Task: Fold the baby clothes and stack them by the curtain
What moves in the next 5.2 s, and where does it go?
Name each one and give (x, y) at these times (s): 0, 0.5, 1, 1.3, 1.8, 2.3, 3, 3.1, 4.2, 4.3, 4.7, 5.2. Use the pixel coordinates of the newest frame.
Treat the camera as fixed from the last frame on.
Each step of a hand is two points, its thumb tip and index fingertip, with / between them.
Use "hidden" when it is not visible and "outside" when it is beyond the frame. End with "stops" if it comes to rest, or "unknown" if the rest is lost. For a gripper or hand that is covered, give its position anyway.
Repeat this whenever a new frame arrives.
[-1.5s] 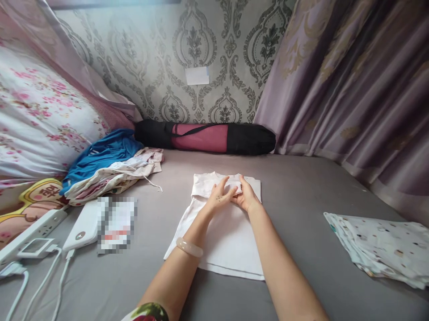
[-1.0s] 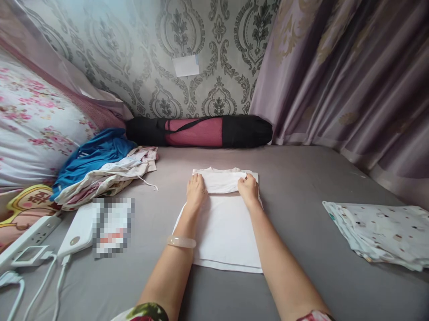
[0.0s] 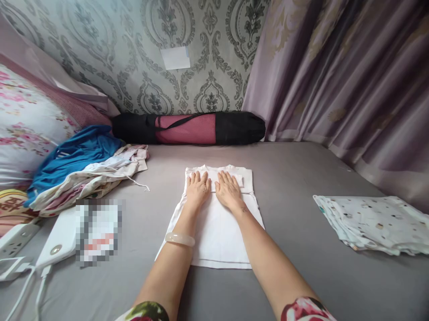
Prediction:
left hand: (209, 180)/(205, 173) (206, 178)/(196, 173) (214, 184)/(214, 175) (214, 182)/(214, 173) (213, 179)/(209, 170) (207, 177)/(205, 169) (187, 198)/(195, 192) (186, 197)/(193, 190) (209, 270)/(214, 259) (210, 266)/(211, 263) (213, 245)/(209, 248) (168, 247)/(179, 245)
right hand: (216, 182)/(218, 173) (227, 180)/(231, 171) (217, 184)/(216, 174) (217, 182)/(217, 174) unknown

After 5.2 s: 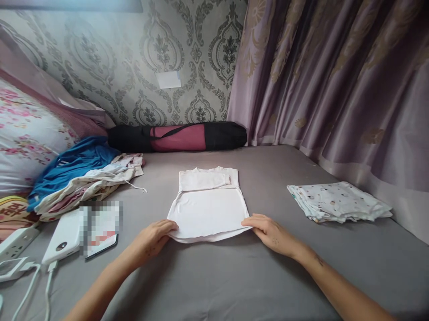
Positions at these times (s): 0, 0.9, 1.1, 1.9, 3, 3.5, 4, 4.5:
white baby shirt: (209, 204) (208, 185) stops
left hand: (168, 233)/(177, 232) (177, 176)/(180, 176) (179, 172)/(181, 172) (181, 174)/(182, 175) (205, 180)/(206, 173) (203, 180)/(201, 175) (195, 181)/(198, 181) (177, 199)/(173, 199)
right hand: (254, 227)/(241, 227) (239, 172)/(238, 172) (237, 169)/(237, 169) (235, 172)/(237, 173) (208, 181)/(206, 175) (211, 180)/(212, 173) (226, 181)/(223, 175) (241, 193)/(244, 195)

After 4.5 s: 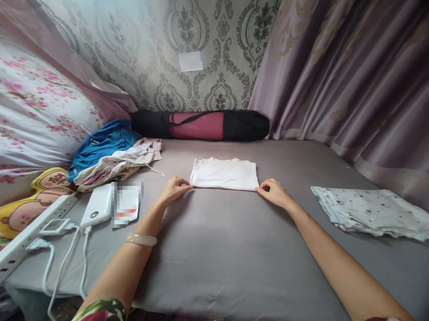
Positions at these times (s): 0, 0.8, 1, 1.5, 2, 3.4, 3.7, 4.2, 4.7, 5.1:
left hand: (192, 186)/(188, 186) (191, 182)/(192, 180) (187, 182)/(188, 184) (197, 184)/(191, 185) (191, 184)/(191, 186) (222, 170)/(220, 164) (219, 170)/(215, 164) (213, 170)/(207, 164) (209, 167)/(204, 163) (191, 170)/(190, 172)
right hand: (258, 188)/(260, 191) (257, 187)/(259, 190) (257, 188)/(259, 191) (257, 190)/(260, 192) (260, 189)/(260, 191) (225, 172)/(225, 165) (228, 172)/(229, 165) (232, 172)/(233, 165) (241, 170)/(243, 163) (238, 168)/(239, 162)

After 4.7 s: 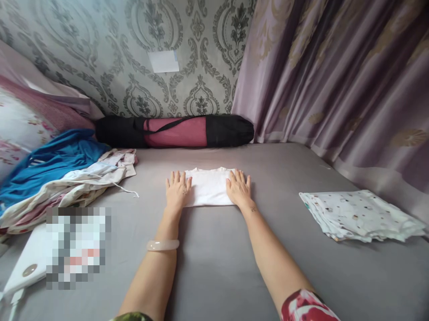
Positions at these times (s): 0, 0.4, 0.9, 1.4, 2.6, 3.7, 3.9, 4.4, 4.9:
left hand: (191, 181)/(186, 176) (170, 187)/(169, 189) (173, 206)/(169, 205) (164, 201)/(164, 201) (207, 187)/(205, 178) (203, 182)/(201, 174) (201, 180)/(199, 172) (193, 177)/(191, 173) (186, 178)/(186, 176)
right hand: (227, 181)/(229, 173) (223, 179)/(225, 172) (184, 204)/(185, 204) (186, 201)/(186, 204) (213, 186)/(211, 177) (217, 179)/(217, 172) (220, 177)/(222, 170) (223, 177)/(226, 170) (233, 175)/(230, 172)

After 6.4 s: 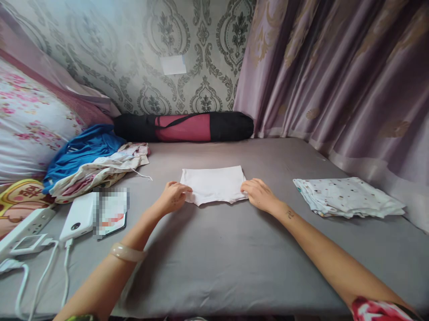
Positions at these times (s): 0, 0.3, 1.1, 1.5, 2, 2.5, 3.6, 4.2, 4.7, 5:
left hand: (183, 195)/(193, 193) (210, 180)/(213, 174) (200, 177)/(194, 172) (200, 175)/(194, 170) (200, 176)/(193, 171) (206, 179)/(201, 173) (192, 178)/(191, 172) (178, 176)/(180, 173) (173, 176)/(175, 173) (173, 176)/(175, 174)
right hand: (250, 192)/(239, 193) (216, 180)/(213, 173) (227, 177)/(232, 170) (229, 174)/(233, 167) (230, 175)/(234, 169) (225, 177)/(228, 170) (204, 179)/(208, 171) (194, 179)/(200, 171) (186, 181)/(190, 172) (184, 184)/(188, 174)

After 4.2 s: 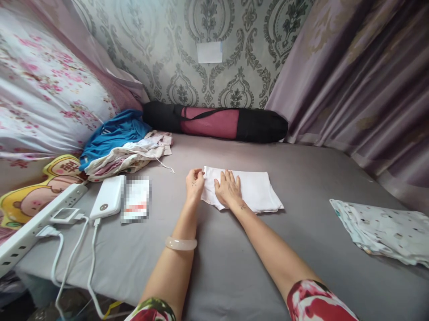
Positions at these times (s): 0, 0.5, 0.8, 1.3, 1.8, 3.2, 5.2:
white baby shirt: (241, 190) (239, 189) (240, 189) (239, 189) (243, 189) (234, 189) (274, 189)
left hand: (201, 173)/(202, 170) (195, 173)/(197, 169) (196, 173)/(197, 170) (190, 172)/(191, 168) (205, 175)/(208, 171) (221, 184)/(220, 179) unknown
right hand: (217, 179)/(222, 171) (209, 180)/(213, 171) (206, 182)/(210, 172) (197, 180)/(200, 170) (214, 178)/(217, 170) (238, 185)/(240, 176) (316, 192)/(316, 196)

